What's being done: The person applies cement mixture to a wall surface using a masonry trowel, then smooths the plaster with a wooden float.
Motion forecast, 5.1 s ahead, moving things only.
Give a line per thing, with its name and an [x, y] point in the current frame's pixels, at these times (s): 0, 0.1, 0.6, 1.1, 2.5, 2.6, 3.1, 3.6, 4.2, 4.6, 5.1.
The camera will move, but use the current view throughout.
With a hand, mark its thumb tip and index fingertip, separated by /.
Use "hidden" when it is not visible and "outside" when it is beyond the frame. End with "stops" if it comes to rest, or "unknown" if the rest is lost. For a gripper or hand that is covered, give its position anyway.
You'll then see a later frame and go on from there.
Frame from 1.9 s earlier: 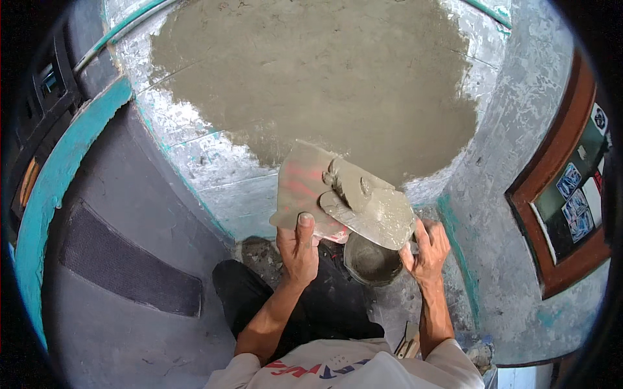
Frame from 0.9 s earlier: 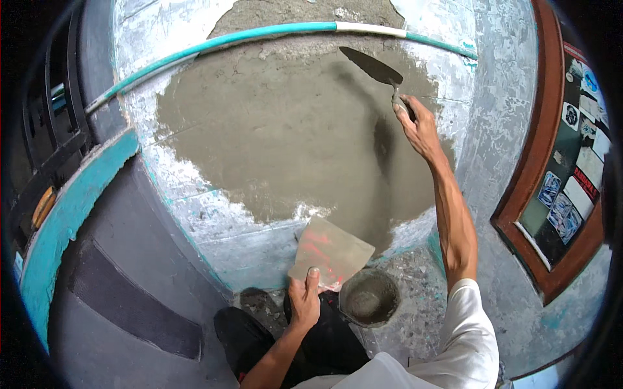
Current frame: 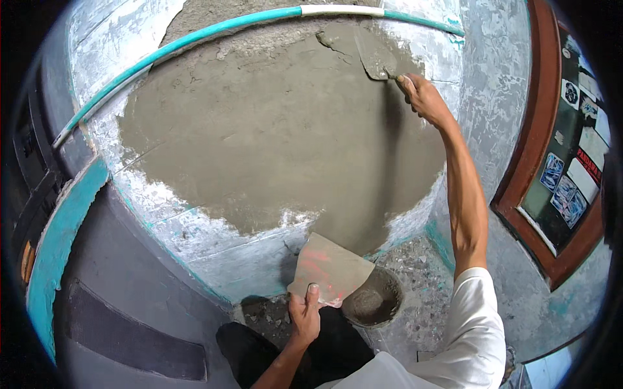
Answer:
pointed masonry trowel: [378, 62] [391, 69] [325, 66] [350, 90] [401, 65] [373, 60] [378, 70] [379, 79] [380, 58] [379, 51] [383, 54]
flat mortar board with red markings: [329, 269] [329, 271] [321, 279] [316, 284] [314, 290] [312, 289] [306, 292] [314, 291] [319, 290] [320, 291] [316, 292]
left hand: [310, 287]/[313, 278] [310, 289]/[312, 279] [303, 296]/[304, 287] [296, 300]/[299, 291] [295, 306]/[295, 294] [295, 306]/[294, 294] [288, 307]/[289, 296] [294, 305]/[295, 294] stops
right hand: [402, 79]/[408, 93] [409, 88]/[412, 101] [349, 84]/[351, 101] [376, 114]/[382, 124] [413, 88]/[407, 103] [391, 80]/[387, 96] [393, 101]/[387, 105] [399, 107]/[394, 111] [403, 81]/[404, 94] [404, 69]/[406, 84] [403, 70]/[403, 91]

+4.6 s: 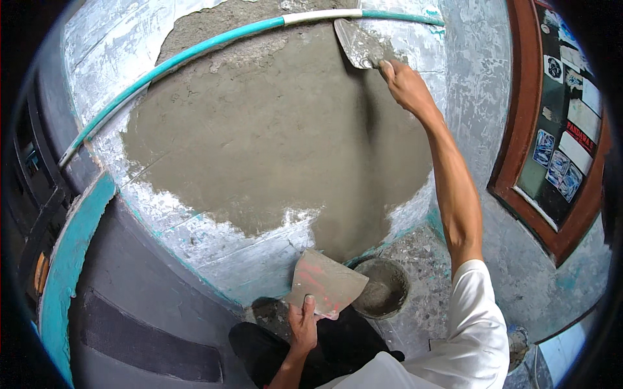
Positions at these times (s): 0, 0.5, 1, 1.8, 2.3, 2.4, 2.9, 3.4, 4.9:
pointed masonry trowel: [361, 50] [365, 53] [315, 91] [329, 82] [327, 98] [358, 68] [376, 67] [382, 62] [369, 64]
flat mortar board with red markings: [326, 283] [321, 284] [319, 287] [310, 291] [307, 290] [304, 289] [307, 289] [308, 289] [319, 286]
left hand: [309, 299]/[309, 287] [304, 300]/[305, 289] [300, 301]/[303, 291] [291, 306]/[293, 297] [290, 304]/[292, 293] [287, 304]/[290, 292] [290, 302]/[292, 293] [291, 302]/[292, 292] [302, 297]/[302, 287]
right hand: [386, 65]/[390, 78] [384, 66]/[388, 85] [341, 111]/[344, 119] [352, 103]/[353, 113] [357, 120]/[355, 121] [373, 96]/[369, 100] [393, 92]/[392, 99] [392, 83]/[391, 94] [388, 89]/[393, 95]

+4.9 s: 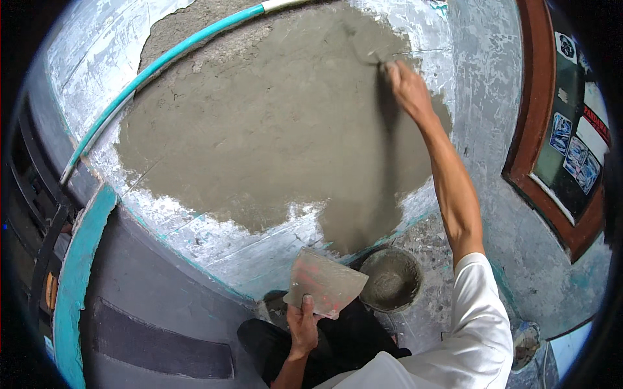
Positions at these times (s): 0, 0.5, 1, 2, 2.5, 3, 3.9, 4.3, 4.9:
pointed masonry trowel: [366, 45] [357, 52] [351, 51] [393, 47] [413, 55] [375, 64] [349, 51] [370, 42] [388, 38]
right hand: [389, 71]/[396, 76] [383, 70]/[389, 75] [384, 78]/[391, 81] [401, 75]/[401, 78] [419, 72]/[416, 77] [403, 85]/[405, 92] [384, 68]/[387, 73] [393, 59]/[395, 68] [393, 59]/[393, 68]

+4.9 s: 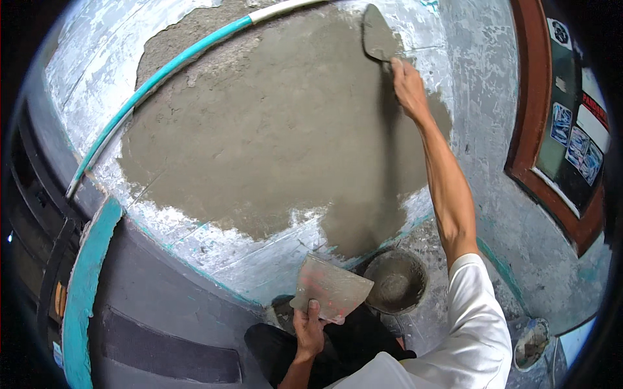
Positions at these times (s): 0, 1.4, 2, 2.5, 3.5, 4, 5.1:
pointed masonry trowel: [379, 39] [298, 103] [214, 122] [218, 195] [248, 198] [373, 215] [307, 266]
flat mortar board with red markings: [331, 289] [262, 282] [239, 282] [233, 285] [232, 286] [241, 285] [227, 291]
left hand: [312, 303]/[312, 291] [251, 297]/[248, 289] [233, 298]/[233, 292] [226, 303]/[233, 295] [227, 302]/[228, 296] [230, 296]/[232, 291] [221, 302]/[222, 297]
right hand: [385, 60]/[387, 69] [333, 126]/[342, 129] [252, 140]/[267, 135] [249, 189]/[254, 175] [274, 192]/[280, 177] [394, 229]/[406, 225] [320, 263]/[330, 258]

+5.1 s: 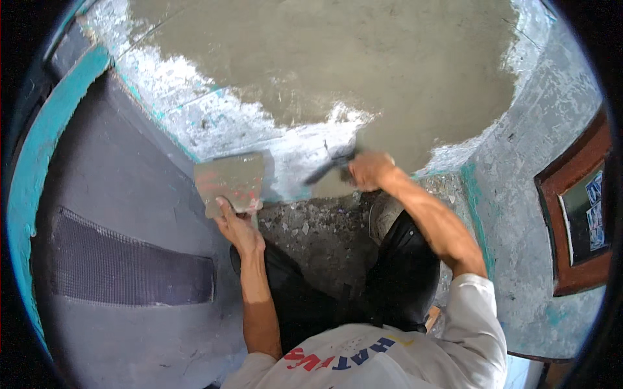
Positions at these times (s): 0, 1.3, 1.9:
pointed masonry trowel: [333, 175] [333, 186] [427, 222]
flat mortar board with red markings: [230, 184] [251, 186] [263, 188]
left hand: [220, 199]/[220, 190] [233, 201]/[242, 192] [249, 191]/[248, 187]
right hand: [352, 176]/[361, 174] [358, 198]/[368, 194] [440, 250]/[444, 240]

